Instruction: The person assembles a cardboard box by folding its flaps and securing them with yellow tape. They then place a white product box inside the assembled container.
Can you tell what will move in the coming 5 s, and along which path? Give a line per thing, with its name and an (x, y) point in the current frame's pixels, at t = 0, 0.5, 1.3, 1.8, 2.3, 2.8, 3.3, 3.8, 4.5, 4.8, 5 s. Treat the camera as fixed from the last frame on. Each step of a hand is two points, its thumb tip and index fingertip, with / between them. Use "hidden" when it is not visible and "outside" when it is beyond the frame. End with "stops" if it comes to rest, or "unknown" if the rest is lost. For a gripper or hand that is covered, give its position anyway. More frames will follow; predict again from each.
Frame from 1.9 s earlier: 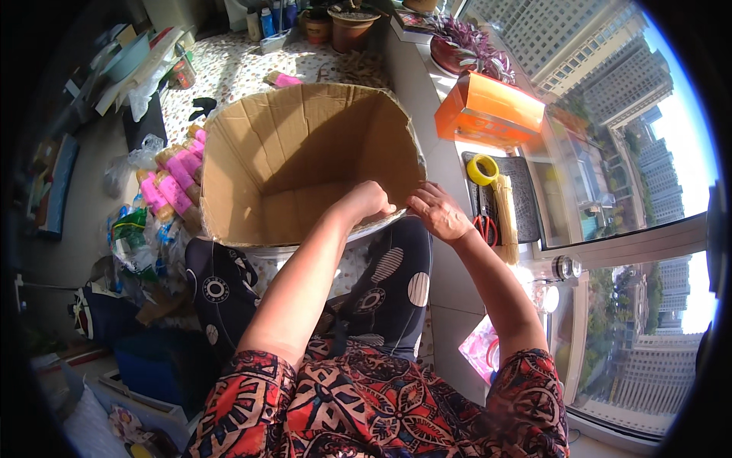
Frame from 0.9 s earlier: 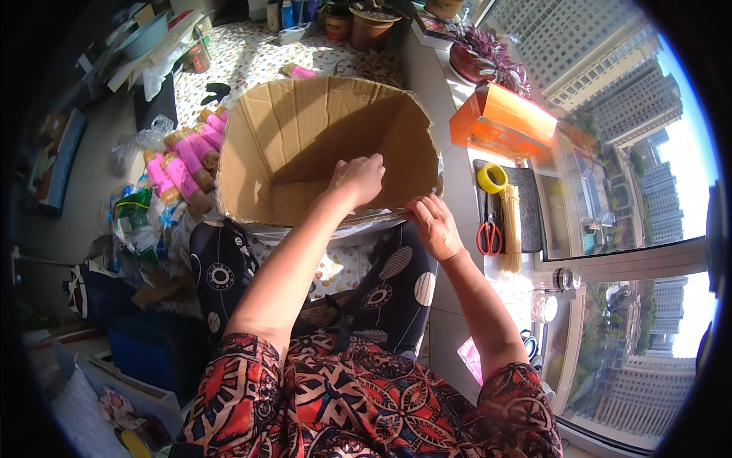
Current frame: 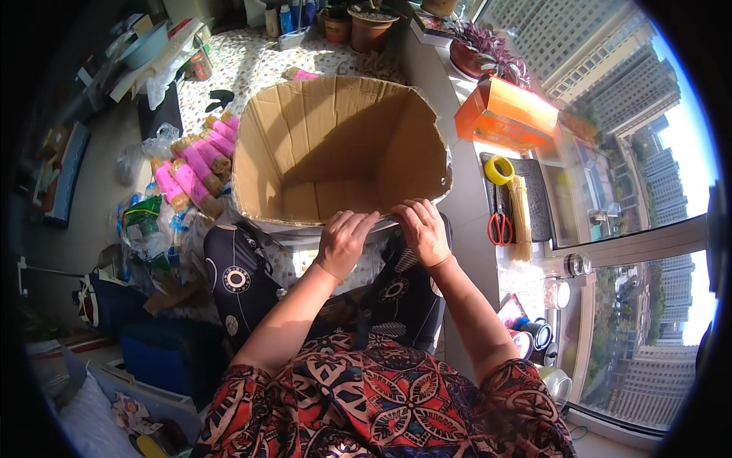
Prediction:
large open cardboard box: (342, 156) (338, 155) (340, 158) (342, 163) (343, 166) (347, 171) stops
left hand: (366, 226)/(375, 212) (372, 224)/(362, 225) (319, 234)/(308, 228) (317, 247)/(314, 240) (355, 250)/(350, 244) (343, 271)/(346, 253) (354, 258)/(346, 254) (359, 258)/(355, 251) (343, 262)/(341, 254) (346, 258)/(341, 252) (351, 257)/(346, 252)
right hand: (400, 219)/(398, 208) (384, 223)/(396, 215) (387, 215)/(404, 210) (415, 197)/(423, 185) (363, 240)/(367, 237) (388, 239)/(389, 235) (354, 272)/(359, 256) (354, 271)/(368, 267) (368, 268)/(371, 263) stops

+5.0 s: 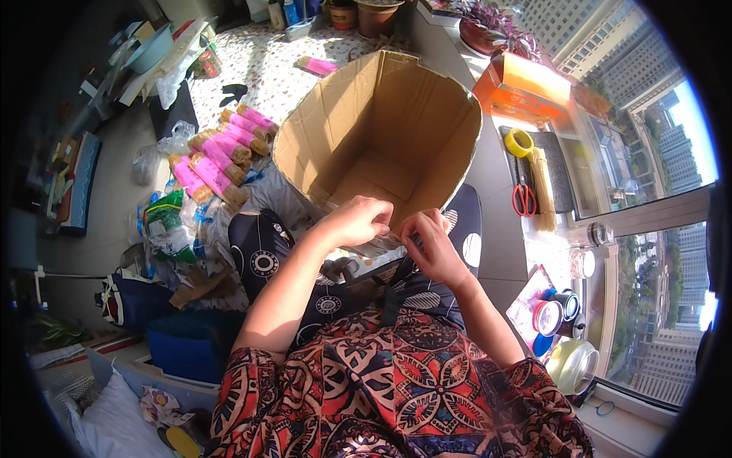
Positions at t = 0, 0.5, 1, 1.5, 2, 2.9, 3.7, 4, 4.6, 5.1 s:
large open cardboard box: (376, 143) (373, 146) (372, 148) (372, 149) (372, 151) (370, 146) (361, 136) (336, 128) (334, 120) (338, 119)
left hand: (384, 229)/(378, 224) (377, 237)/(375, 233) (375, 237)/(369, 233) (379, 230)/(372, 224) (339, 219)/(335, 202) (257, 191)/(261, 187) (299, 202)/(296, 195) (327, 201)/(322, 198) (360, 190)/(357, 192) (377, 184)/(375, 185)
right hand: (405, 242)/(406, 236) (402, 232)/(402, 228) (398, 251)/(394, 240) (397, 241)/(394, 235) (384, 245)/(381, 222) (361, 238)/(357, 227) (371, 217)/(367, 208) (396, 177)/(392, 174) (408, 165)/(399, 161) (396, 178)/(388, 176)

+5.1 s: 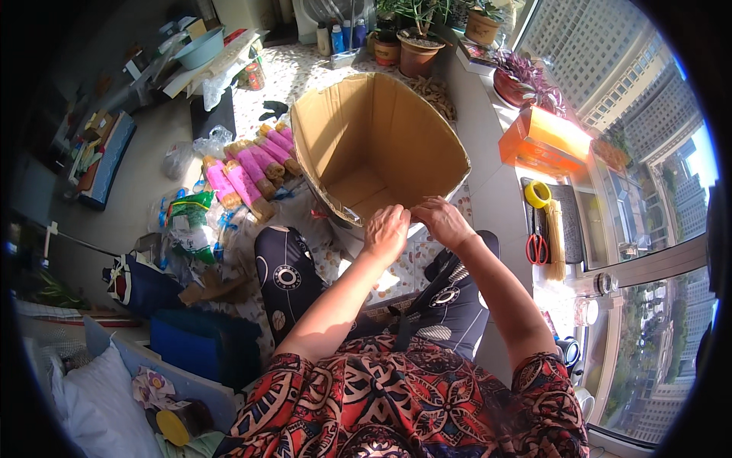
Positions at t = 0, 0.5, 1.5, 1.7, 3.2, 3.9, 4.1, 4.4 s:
large open cardboard box: (377, 153) (384, 156) (388, 165) (389, 164) (397, 166) (398, 162) stops
left hand: (404, 219)/(403, 219) (416, 222)/(407, 213) (374, 223)/(371, 222) (374, 227)/(369, 223) (371, 228)/(382, 214) (382, 225)/(390, 214) (386, 224)/(385, 219) (401, 224)/(397, 223)
right hand: (423, 215)/(416, 213) (438, 223)/(428, 218) (401, 245)/(403, 234) (402, 240)/(402, 237) (445, 237)/(441, 232) (406, 232)/(405, 217) (408, 233)/(402, 223) (414, 231)/(417, 227)

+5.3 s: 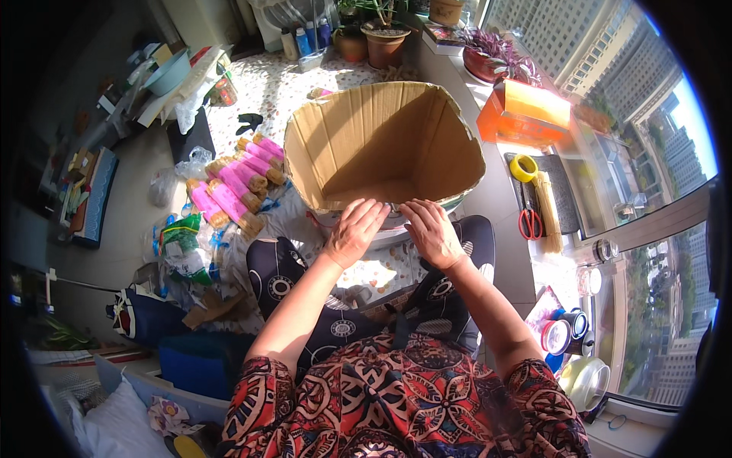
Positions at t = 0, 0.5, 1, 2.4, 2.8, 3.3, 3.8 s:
large open cardboard box: (383, 157) (381, 156) (381, 157) (388, 164) (387, 157) (366, 163) (368, 167)
left hand: (374, 226)/(385, 208) (380, 218)/(382, 211) (357, 210)/(355, 187) (352, 195)/(353, 174) (354, 224)/(358, 214) (390, 241)/(383, 236) (354, 239)/(345, 218)
right hand: (413, 225)/(407, 206) (406, 215)/(404, 213) (388, 222)/(386, 203) (425, 231)/(417, 202) (372, 232)/(368, 221) (409, 239)/(404, 235) (434, 232)/(428, 212)

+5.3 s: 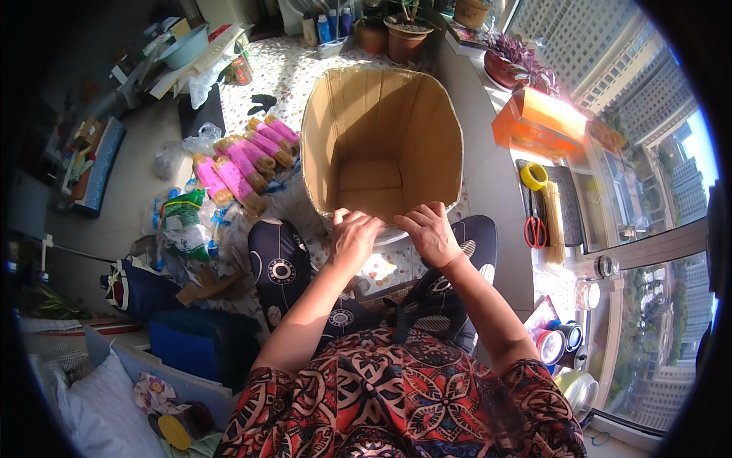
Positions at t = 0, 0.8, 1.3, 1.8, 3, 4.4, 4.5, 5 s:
left hand: (382, 230)/(378, 229) (323, 219)/(324, 214) (333, 218)/(330, 217) (264, 153)/(263, 143) (300, 181)/(288, 180) (295, 212)/(305, 201) (295, 211)/(305, 201) (302, 210)/(311, 208)
right hand: (408, 228)/(400, 217) (362, 239)/(355, 219) (352, 225)/(348, 221) (416, 214)/(417, 196) (428, 218)/(447, 200) (312, 228)/(312, 221) stops

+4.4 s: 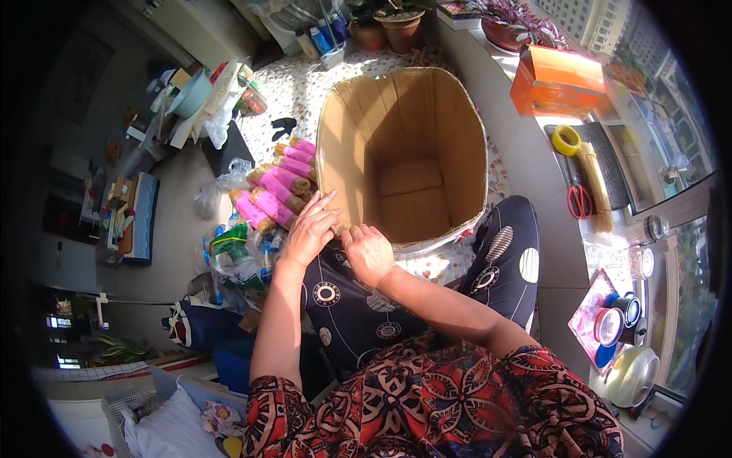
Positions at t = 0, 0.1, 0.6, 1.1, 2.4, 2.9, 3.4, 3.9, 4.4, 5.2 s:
large open cardboard box: (403, 161) (402, 161) (403, 161) (404, 158) (415, 170) (416, 168) (416, 177) (418, 179) (408, 193) (412, 191)
left hand: (330, 232)/(337, 220) (330, 231)/(337, 221) (336, 229)/(345, 226) (331, 178)/(311, 170) (337, 177)/(334, 184) (341, 177)/(334, 183) (347, 93)/(344, 92) (348, 97)/(347, 98) (337, 119)/(321, 96) (365, 107)/(359, 101)
right hand: (350, 246)/(348, 238) (350, 244)/(348, 237) (350, 243)/(352, 239) (348, 168)/(344, 155) (340, 123)/(333, 116) (389, 79)/(387, 70) (404, 85)/(403, 78) (405, 83)/(405, 84) (383, 100)/(375, 97) (424, 99)/(422, 86)

